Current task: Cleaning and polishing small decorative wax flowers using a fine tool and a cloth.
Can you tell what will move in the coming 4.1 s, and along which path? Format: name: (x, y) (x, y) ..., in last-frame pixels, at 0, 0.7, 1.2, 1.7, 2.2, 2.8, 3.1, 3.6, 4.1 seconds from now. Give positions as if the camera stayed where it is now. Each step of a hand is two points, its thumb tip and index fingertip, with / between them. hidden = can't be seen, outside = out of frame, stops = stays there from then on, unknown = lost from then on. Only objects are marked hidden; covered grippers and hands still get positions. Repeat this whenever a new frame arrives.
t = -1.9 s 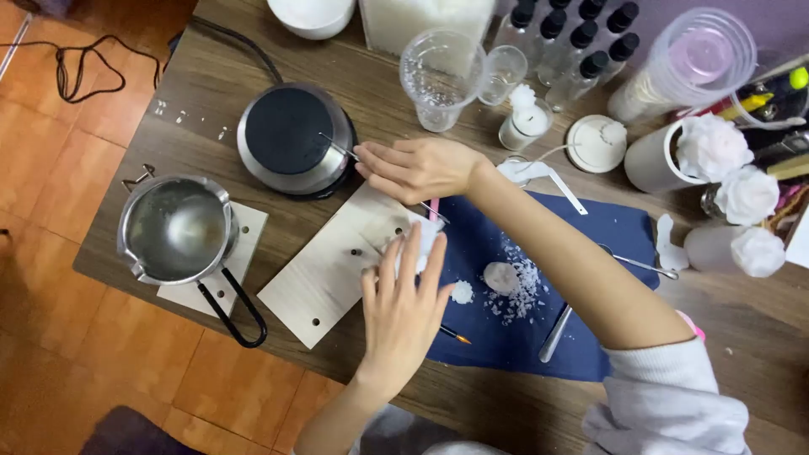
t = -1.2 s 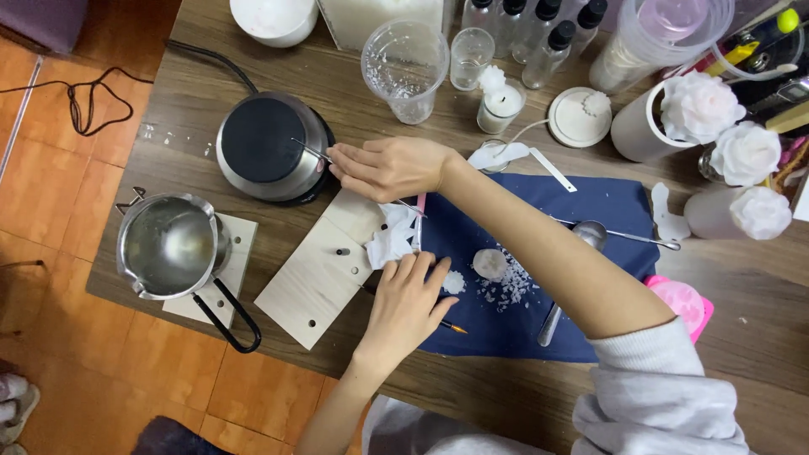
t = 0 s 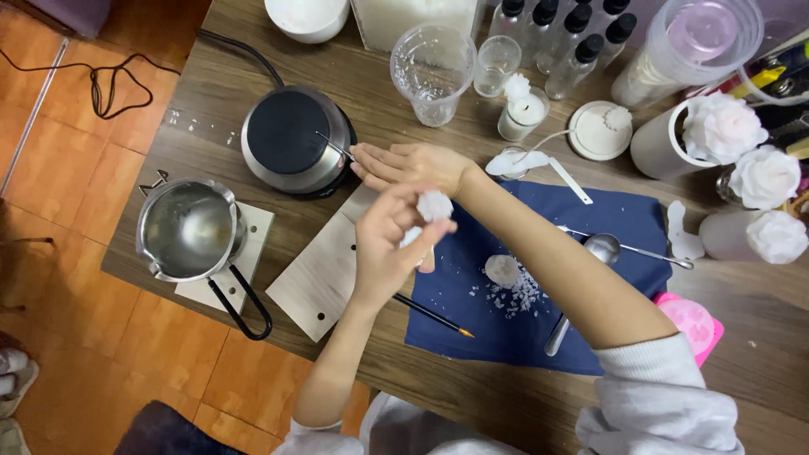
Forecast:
small white wax flower: (435, 205) (413, 196) (406, 194) (404, 185) (400, 193) (491, 234) (446, 214) stops
thin metal carving tool: (379, 174) (382, 176) (383, 177) (387, 180) (396, 175) (384, 156) (376, 158) (375, 157) (373, 150)
left hand: (448, 232)/(434, 190) (426, 211)/(409, 176) (422, 211)/(404, 175) (407, 201)/(395, 167) (401, 208)/(387, 174) (500, 258)/(494, 206) (452, 229)/(442, 187) stops
right hand: (370, 178)/(358, 167) (383, 177)/(362, 168) (383, 179)/(361, 168) (379, 186)/(377, 180) (389, 173)/(376, 169) (361, 148)/(349, 143) (346, 147)/(338, 148) (346, 150)/(341, 151) (343, 146)/(342, 157)

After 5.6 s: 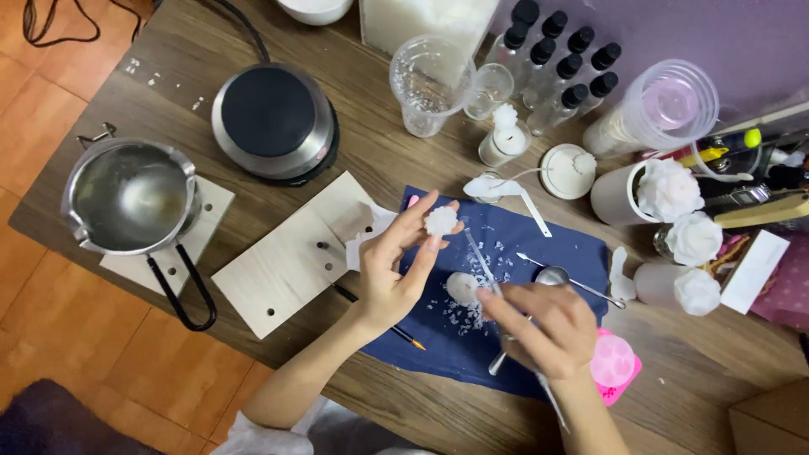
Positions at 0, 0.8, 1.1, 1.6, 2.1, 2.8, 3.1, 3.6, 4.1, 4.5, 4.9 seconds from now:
small white wax flower: (440, 221) (446, 225) (447, 227) (447, 229) (446, 228) (445, 228) (445, 229) (442, 225) (449, 230) (441, 221) (367, 174)
thin metal carving tool: (514, 326) (501, 330) (501, 330) (498, 332) (495, 331) (498, 334) (499, 336) (496, 328) (502, 341) (508, 337) (446, 320)
left hand: (439, 241)/(437, 196) (443, 241)/(446, 205) (445, 243)/(449, 207) (442, 243)/(449, 210) (440, 239)/(449, 212) (438, 240)/(447, 213) (440, 240)/(449, 213) (437, 236)/(445, 206) (444, 240)/(454, 212) (436, 233)/(441, 201) (366, 184)/(368, 161)
right hand: (494, 311)/(484, 294) (484, 304)/(471, 288) (484, 301)/(472, 286) (480, 302)/(468, 287) (475, 300)/(465, 284) (470, 303)/(466, 284) (468, 305)/(469, 285) (477, 307)/(460, 282) (475, 306)/(466, 286) (500, 315)/(477, 294) (424, 307)/(412, 274)

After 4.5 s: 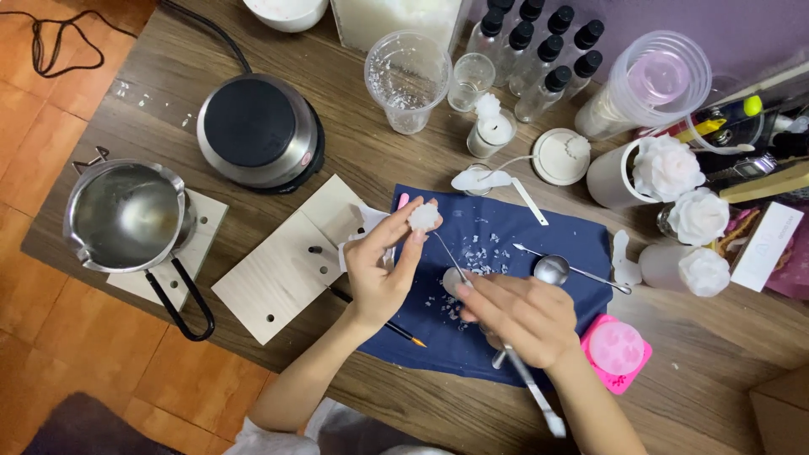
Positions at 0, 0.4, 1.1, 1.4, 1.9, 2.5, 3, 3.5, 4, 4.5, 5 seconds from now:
small white wax flower: (423, 217) (348, 176) (384, 171) (385, 173) (389, 170) (364, 171) (368, 174) (367, 176) (374, 178) (380, 177) (384, 174)
thin metal carving tool: (496, 331) (436, 317) (409, 313) (411, 319) (444, 244) (304, 200) (304, 203) (309, 201) (324, 202) (340, 198) (322, 202)
left hand: (419, 230)/(421, 197) (347, 186)/(348, 162) (381, 179)/(382, 159) (381, 183)/(383, 161) (385, 180)/(382, 162) (338, 148)/(340, 174) (343, 153)/(341, 171) (334, 158)/(336, 185) (359, 164)/(330, 202) (350, 161)/(336, 196) (363, 166)/(336, 198)
right hand: (486, 309)/(463, 289) (412, 305)/(399, 273) (401, 288)/(385, 274) (404, 300)/(386, 284) (425, 247)/(395, 191) (300, 204)/(277, 192) (316, 191)/(287, 178) (324, 193)/(300, 177) (337, 180)/(317, 163) (404, 185)/(389, 170) (383, 188)/(366, 165)

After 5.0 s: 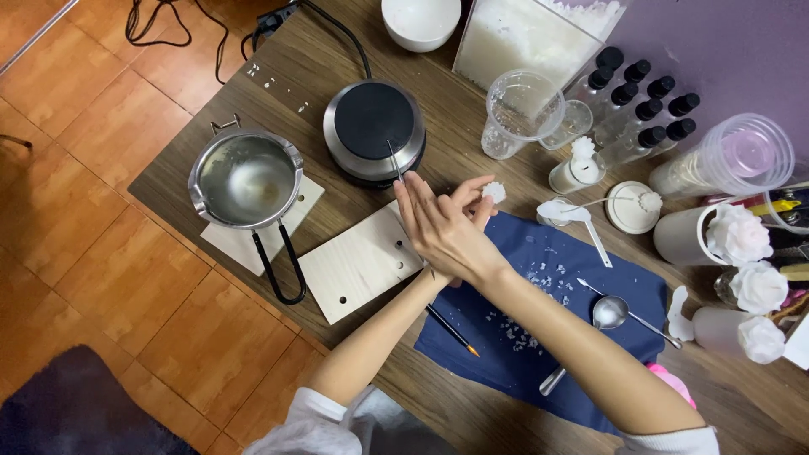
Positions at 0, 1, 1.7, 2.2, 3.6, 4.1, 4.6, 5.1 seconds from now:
thin metal carving tool: (411, 207) (411, 208) (410, 208) (410, 207) (401, 202) (395, 205) (396, 197) (406, 207)
left hand: (472, 181)/(446, 205) (474, 188)/(442, 203) (479, 189)/(444, 206) (481, 187)/(443, 205) (442, 187)/(408, 174) (444, 181)/(429, 192) (460, 192)/(406, 177) (498, 193)/(447, 194)
right hand: (471, 206)/(458, 182) (493, 214)/(482, 184) (496, 217)/(492, 192) (494, 214)/(487, 190) (521, 220)/(514, 193) (562, 225)/(558, 204) (543, 228)/(540, 208) (497, 212)/(492, 194)

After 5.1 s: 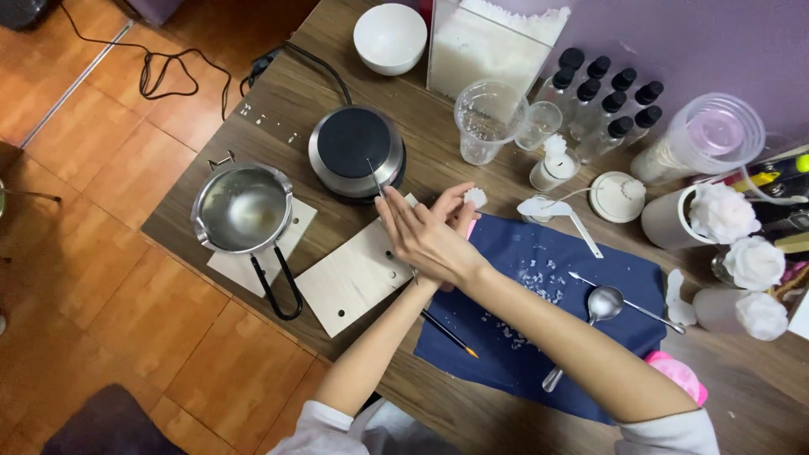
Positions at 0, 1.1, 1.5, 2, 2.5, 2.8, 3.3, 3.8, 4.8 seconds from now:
small white wax flower: (474, 197) (475, 198) (475, 199) (474, 199) (474, 197) (475, 195) (480, 193) (486, 204) (498, 226)
thin metal carving tool: (392, 220) (391, 221) (393, 221) (392, 222) (391, 219) (391, 217) (411, 189) (432, 179) (566, 309)
left hand: (471, 197)/(420, 203) (467, 202)/(419, 208) (474, 201)/(422, 208) (468, 199)/(416, 206) (475, 207)/(468, 184) (473, 202)/(462, 181) (437, 180)/(423, 186) (448, 201)/(441, 197) (495, 236)/(500, 215)
right hand: (479, 216)/(473, 199) (469, 217)/(460, 195) (468, 219)/(458, 195) (475, 217)/(466, 197) (414, 221)/(387, 196) (414, 216)/(397, 189) (409, 200)/(399, 173) (424, 171)/(405, 162) (542, 282)/(541, 275)

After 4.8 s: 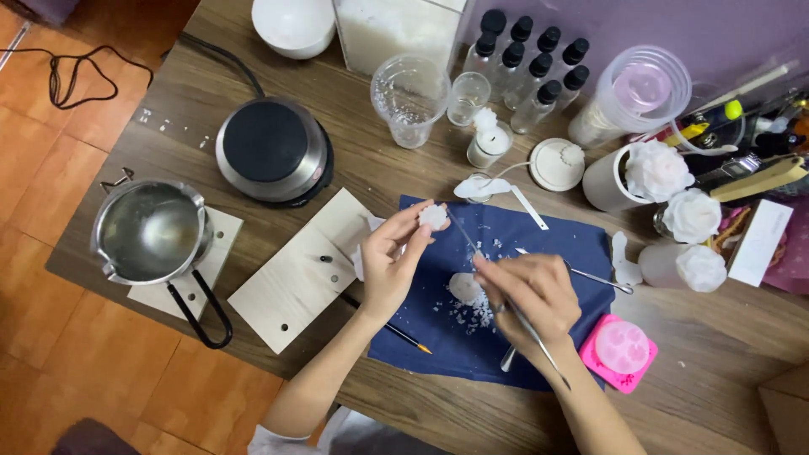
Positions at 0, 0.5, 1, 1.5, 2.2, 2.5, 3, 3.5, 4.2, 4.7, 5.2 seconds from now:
thin metal carving tool: (507, 298) (485, 314) (478, 310) (476, 310) (479, 311) (479, 309) (481, 314) (485, 316) (485, 316) (491, 318) (499, 316)
right hand: (482, 272)/(478, 266) (458, 284)/(454, 275) (460, 285)/(450, 271) (459, 285)/(450, 271) (468, 285)/(448, 270) (466, 279)/(451, 270) (455, 288)/(452, 272) (455, 285)/(457, 272) (471, 289)/(456, 273) (466, 285)/(460, 274) (468, 278)/(464, 269)

